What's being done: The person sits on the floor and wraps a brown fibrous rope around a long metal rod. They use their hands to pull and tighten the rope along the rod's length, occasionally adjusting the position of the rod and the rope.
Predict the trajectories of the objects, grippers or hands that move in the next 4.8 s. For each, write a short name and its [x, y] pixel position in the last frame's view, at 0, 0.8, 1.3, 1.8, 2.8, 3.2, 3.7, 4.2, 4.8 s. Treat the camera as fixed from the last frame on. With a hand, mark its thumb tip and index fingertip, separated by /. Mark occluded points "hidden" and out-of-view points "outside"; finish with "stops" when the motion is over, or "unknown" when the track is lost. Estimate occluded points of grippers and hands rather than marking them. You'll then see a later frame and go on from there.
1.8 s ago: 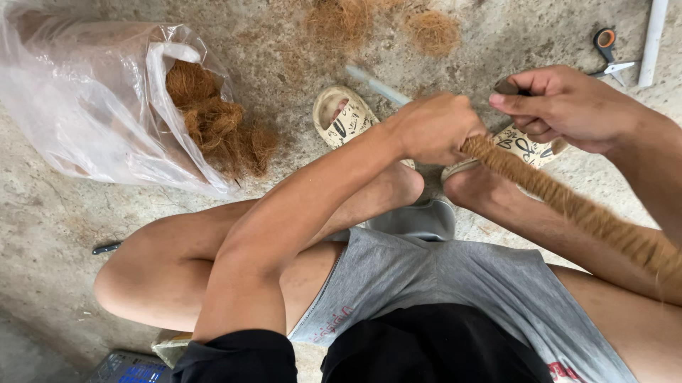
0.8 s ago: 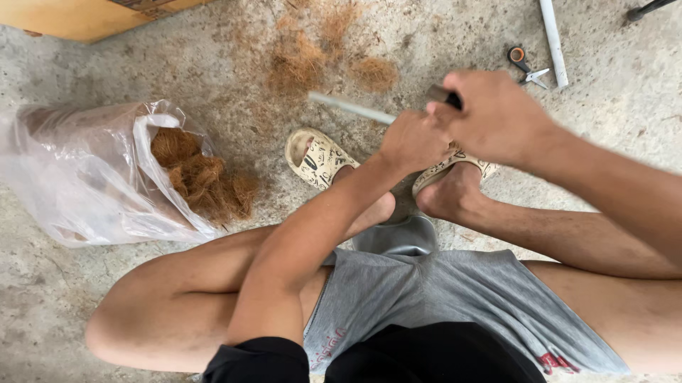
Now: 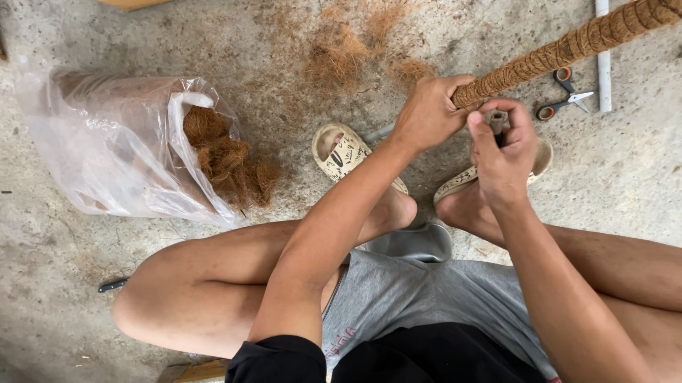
rod wrapped in brown coir fiber: [543, 60] [493, 43] [417, 22] [457, 35] [481, 103] [496, 118] [432, 67] [384, 12] [390, 26]
small spool of black thread: [499, 129] [467, 123] [430, 120] [468, 122] [509, 208] [524, 260] [479, 220] [429, 194] [473, 161]
left hand: [480, 105]/[476, 95] [482, 105]/[450, 26] [453, 28]/[437, 62] [421, 109]/[438, 101] [478, 220]/[471, 220] [481, 235]/[474, 237] [446, 188]/[453, 189] [424, 126]/[418, 165] [428, 135]/[418, 169]
right hand: [474, 118]/[483, 113] [440, 106]/[446, 108] [407, 128]/[409, 126] [442, 123]/[442, 140] [479, 218]/[468, 223] [477, 260]/[477, 263] [446, 221]/[444, 216] [407, 196]/[426, 196] [436, 159]/[454, 178]

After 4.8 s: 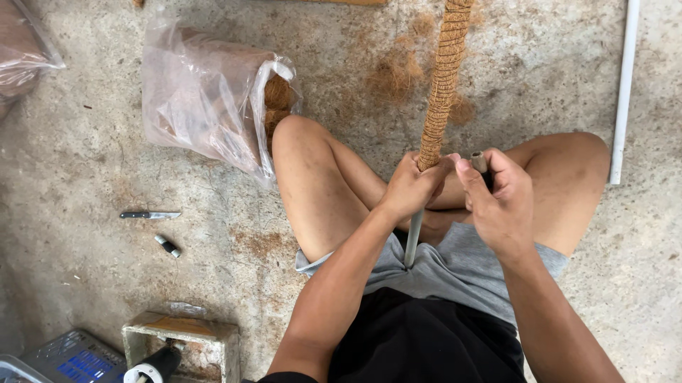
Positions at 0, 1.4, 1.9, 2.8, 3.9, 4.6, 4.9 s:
rod wrapped in brown coir fiber: [445, 74] [612, 225] [511, 248] [527, 204] [492, 79] [469, 106] [472, 120]
small spool of black thread: [483, 170] [532, 136] [544, 126] [485, 116] [474, 189] [496, 180] [516, 171]
left hand: [452, 157]/[438, 182] [486, 200]/[483, 196] [457, 154]/[443, 147] [462, 179]/[435, 169] [487, 152]/[469, 179] [475, 153]/[454, 180] [480, 163]/[456, 190]
right hand: [457, 163]/[466, 182] [509, 143]/[525, 160] [513, 129]/[531, 147] [465, 120]/[473, 134] [457, 182]/[468, 184] [475, 171]/[489, 193] [490, 161]/[504, 192]

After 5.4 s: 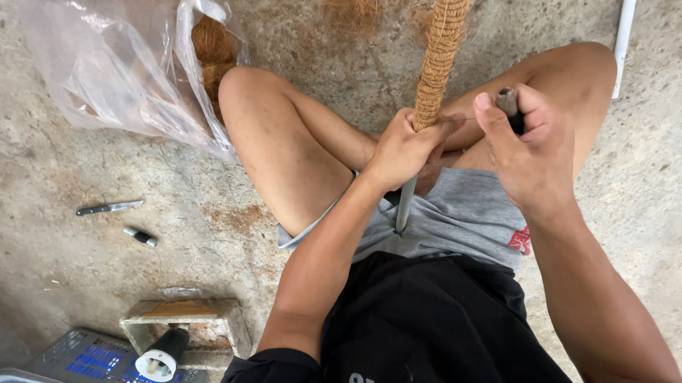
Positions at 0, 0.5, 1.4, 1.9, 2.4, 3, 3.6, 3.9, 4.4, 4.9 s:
rod wrapped in brown coir fiber: [440, 53] [457, 60] [524, 240] [528, 130] outside [507, 0] [516, 36] [503, 42] [542, 51] [585, 215]
small spool of black thread: [511, 111] [488, 101] [506, 89] [464, 17] [443, 128] [528, 154] [543, 103] [528, 95] [519, 93] [510, 90]
left hand: [456, 121]/[436, 151] [468, 148]/[436, 172] [416, 185]/[421, 160] [437, 93]/[425, 99] [511, 61]/[482, 77] [501, 98]/[471, 135] [499, 137]/[500, 130] [498, 136]/[480, 148] [523, 144]/[489, 172] [486, 190]/[468, 188]
right hand: [484, 105]/[494, 130] [476, 104]/[484, 124] [466, 113]/[525, 122] [433, 37]/[451, 69] [435, 133]/[458, 134] [492, 143]/[521, 168] [527, 105]/[538, 131] [517, 96]/[532, 119] [503, 94]/[500, 100] [480, 107]/[515, 127]

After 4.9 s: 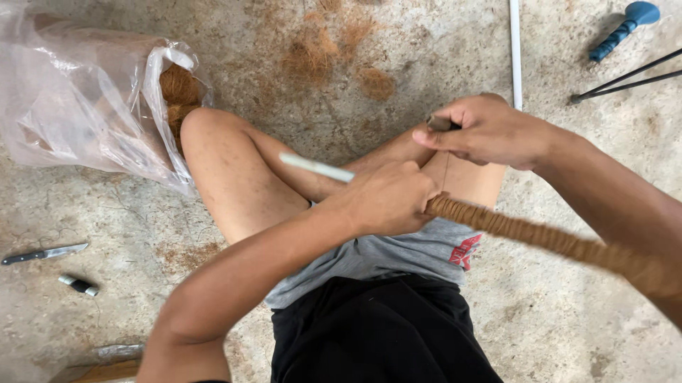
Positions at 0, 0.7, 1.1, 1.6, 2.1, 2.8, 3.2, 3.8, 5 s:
rod wrapped in brown coir fiber: [511, 228] [420, 229] [533, 142] [439, 31] [420, 59] [452, 70] [484, 87] [514, 227] outside
small spool of black thread: [443, 124] [423, 140] [411, 107] [404, 145] [375, 188] [468, 142] [436, 137] [401, 141] [398, 92]
left hand: [432, 210]/[418, 208] [378, 162]/[355, 156] [437, 146]/[416, 143] [443, 131]/[438, 140] [429, 136]/[414, 168] [445, 165]/[429, 180] [460, 197]/[425, 214] [394, 204]/[405, 185] [426, 90]/[417, 96]
right hand: [421, 138]/[450, 155] [388, 144]/[384, 146] [395, 114]/[414, 116] [408, 145]/[401, 127] [386, 193]/[387, 182] [456, 148]/[467, 159] [443, 142]/[431, 148] [391, 160]/[404, 165] [391, 99]/[404, 80]

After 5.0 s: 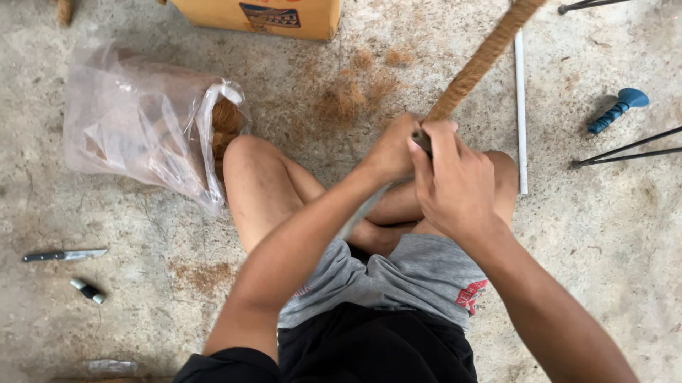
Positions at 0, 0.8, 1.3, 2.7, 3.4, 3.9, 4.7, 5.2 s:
rod wrapped in brown coir fiber: [474, 69] [448, 115] [411, 91] [373, 227] [406, 164] [412, 151] [402, 160] [399, 152]
small spool of black thread: [422, 141] [453, 178] [431, 161] [438, 155] [443, 151] [420, 137] [404, 141] hidden
left hand: [442, 142]/[434, 147] [439, 190]/[425, 195] [394, 158]/[409, 138] [391, 155]/[409, 177] [396, 151]/[396, 138] [414, 157]/[388, 123] [394, 146]/[395, 125] [395, 130]/[395, 109]
right hand: [415, 147]/[428, 132] [426, 182]/[425, 175] [404, 168]/[405, 157] [429, 155]/[429, 163] [425, 151]/[428, 136] [421, 133]/[425, 129] [403, 130]/[409, 131] [392, 121]/[390, 125]

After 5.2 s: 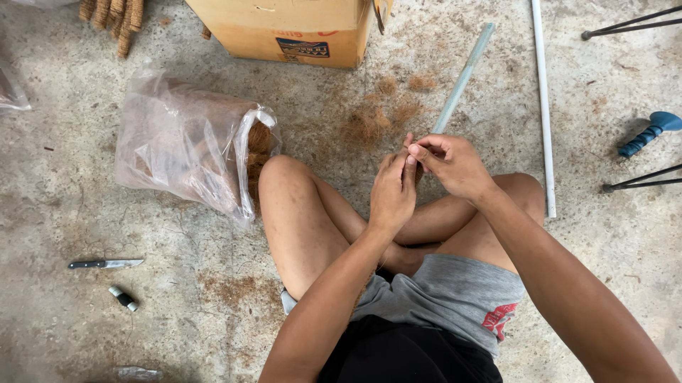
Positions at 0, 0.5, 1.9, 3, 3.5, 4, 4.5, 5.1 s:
rod wrapped in brown coir fiber: [418, 179] [403, 203] [396, 212] [342, 121] [354, 146] [386, 125] [392, 137] [391, 127]
small spool of black thread: hidden hidden [360, 141] [361, 156] [331, 178] [387, 175] [391, 167] [382, 179]
left hand: [413, 158]/[413, 141] [407, 151]/[412, 135] [382, 126]/[369, 160] [375, 138]/[378, 168] [343, 162]/[347, 191] [403, 165]/[397, 179] [403, 160]/[397, 165] [387, 182]/[384, 179]
right hand: [411, 151]/[409, 155] [422, 122]/[418, 134] [439, 117]/[438, 133] [415, 151]/[404, 158] [413, 156]/[405, 157] [461, 140]/[446, 143] [461, 143]/[453, 144] [406, 174]/[408, 172]

